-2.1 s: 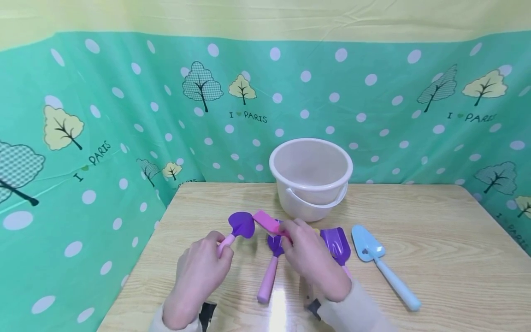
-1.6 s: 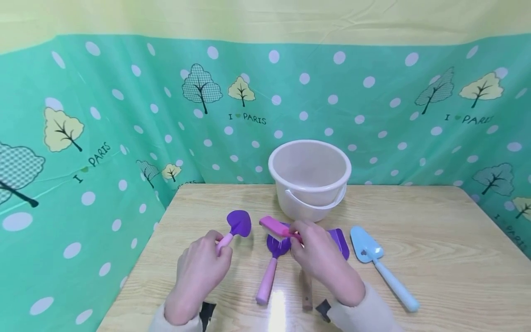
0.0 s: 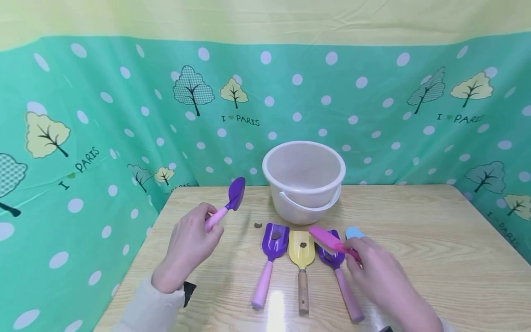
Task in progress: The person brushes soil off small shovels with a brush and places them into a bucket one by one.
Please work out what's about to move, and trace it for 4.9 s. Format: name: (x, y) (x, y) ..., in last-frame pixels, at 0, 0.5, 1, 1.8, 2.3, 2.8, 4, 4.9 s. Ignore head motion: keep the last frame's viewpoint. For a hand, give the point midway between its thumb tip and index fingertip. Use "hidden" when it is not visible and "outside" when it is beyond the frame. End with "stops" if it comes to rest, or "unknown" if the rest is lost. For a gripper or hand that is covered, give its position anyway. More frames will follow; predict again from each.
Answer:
pink brush: (334, 243) (353, 238) (368, 228) (371, 222) (364, 221) (364, 222) (363, 226) (361, 228)
purple pointed shovel with pink handle: (226, 209) (232, 191) (267, 172) (291, 171) (301, 180) (301, 185) hidden hidden
left hand: (211, 222) (219, 202) (253, 181) (285, 170) (294, 177) (297, 178) (296, 176) (285, 192)
right hand: (344, 256) (365, 249) (380, 240) (383, 231) (376, 232) (376, 234) (375, 237) (373, 239)

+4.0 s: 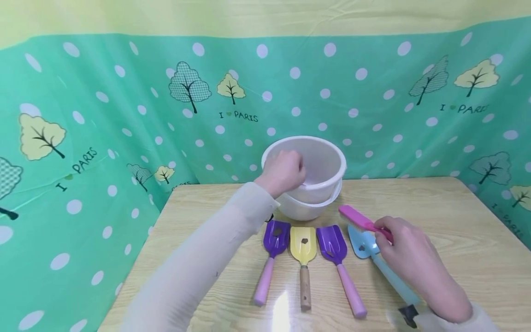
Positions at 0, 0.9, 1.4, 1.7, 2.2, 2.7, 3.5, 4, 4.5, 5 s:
pink brush: (363, 222) (361, 224) (361, 225) (359, 226) (358, 226) (357, 227) (355, 228) (355, 229) (353, 230) (349, 230)
left hand: (295, 172) (284, 189) (281, 213) (283, 231) (279, 254) (273, 266) (266, 273) (263, 273) (261, 274) (258, 274)
right hand: (376, 233) (374, 235) (372, 237) (372, 237) (371, 237) (370, 238) (367, 241) (366, 241) (364, 241) (360, 243)

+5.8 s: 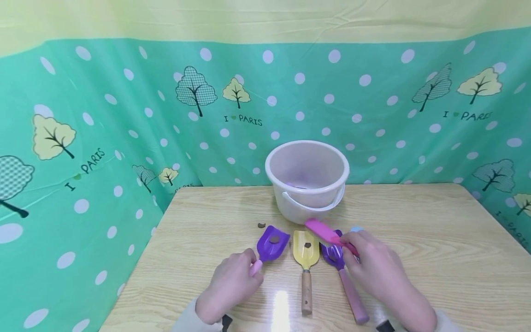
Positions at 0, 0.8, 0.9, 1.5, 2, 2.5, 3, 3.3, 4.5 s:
pink brush: (330, 236) (301, 236) (297, 236) (273, 243) (270, 249) (270, 247) (274, 243) (278, 240) (271, 250)
purple square shovel with pink handle: (260, 262) (254, 258) (254, 257) (249, 257) (250, 258) (249, 260) stops
left hand: (253, 275) (248, 269) (248, 268) (243, 269) (244, 272) (242, 274) stops
right hand: (341, 249) (312, 248) (308, 250) (285, 258) (279, 264) (280, 262) (282, 256) (285, 253) (282, 263)

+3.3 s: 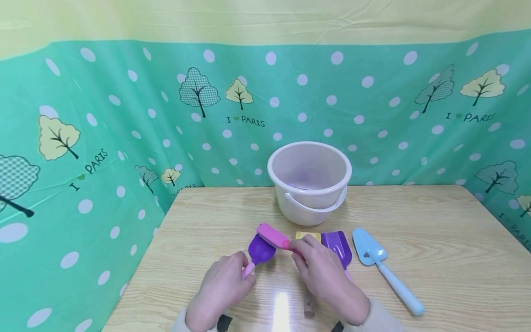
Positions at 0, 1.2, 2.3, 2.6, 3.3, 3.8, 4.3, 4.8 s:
pink brush: (280, 241) (274, 251) (289, 239) (291, 236) (293, 231) (292, 232) (290, 234) (289, 235)
left hand: (245, 279) (247, 278) (248, 280) (249, 280) (248, 270) (245, 261) (247, 260) (250, 267)
right hand: (287, 254) (285, 264) (296, 254) (299, 250) (303, 247) (303, 248) (301, 251) (299, 252)

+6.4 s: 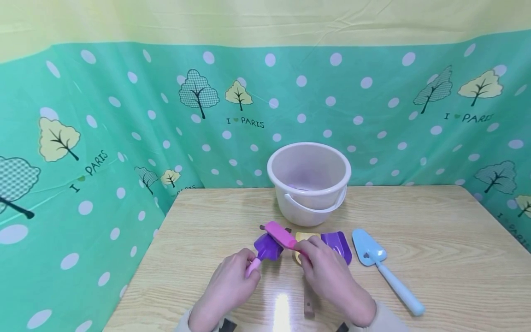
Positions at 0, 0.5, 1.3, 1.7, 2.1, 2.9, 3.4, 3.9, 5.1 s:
pink brush: (287, 240) (288, 234) (276, 246) (283, 241) (289, 238) (299, 237) (309, 237) (323, 235) (355, 233)
purple square shovel with pink handle: (258, 260) (258, 259) (257, 259) (257, 259) (257, 259) (257, 258) (255, 257) (254, 253) (240, 213)
left hand: (253, 270) (252, 269) (252, 267) (252, 267) (252, 268) (252, 267) (251, 266) (249, 261) (232, 224)
right hand: (294, 256) (296, 249) (286, 262) (291, 257) (297, 255) (308, 250) (319, 248) (333, 243) (366, 241)

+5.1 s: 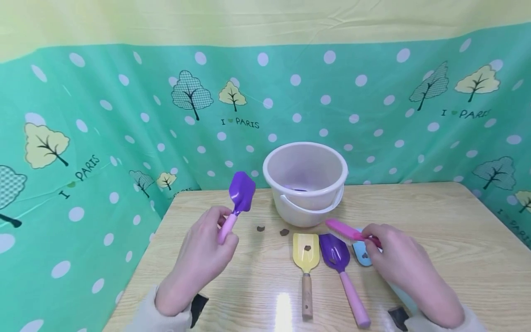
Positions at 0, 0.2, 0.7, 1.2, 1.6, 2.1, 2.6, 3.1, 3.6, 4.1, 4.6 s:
pink brush: (352, 233) (355, 233) (362, 231) (367, 229) stops
purple square shovel with pink handle: (234, 216) (240, 205) (270, 189) (288, 175) (296, 175) (306, 181) (310, 185) hidden hidden hidden hidden
left hand: (226, 227) (232, 216) (261, 199) (281, 180) (290, 178) (303, 175) (306, 176) (303, 179) (305, 183) (305, 181) (306, 187)
right hand: (363, 242) (367, 241) (373, 241) (379, 239) stops

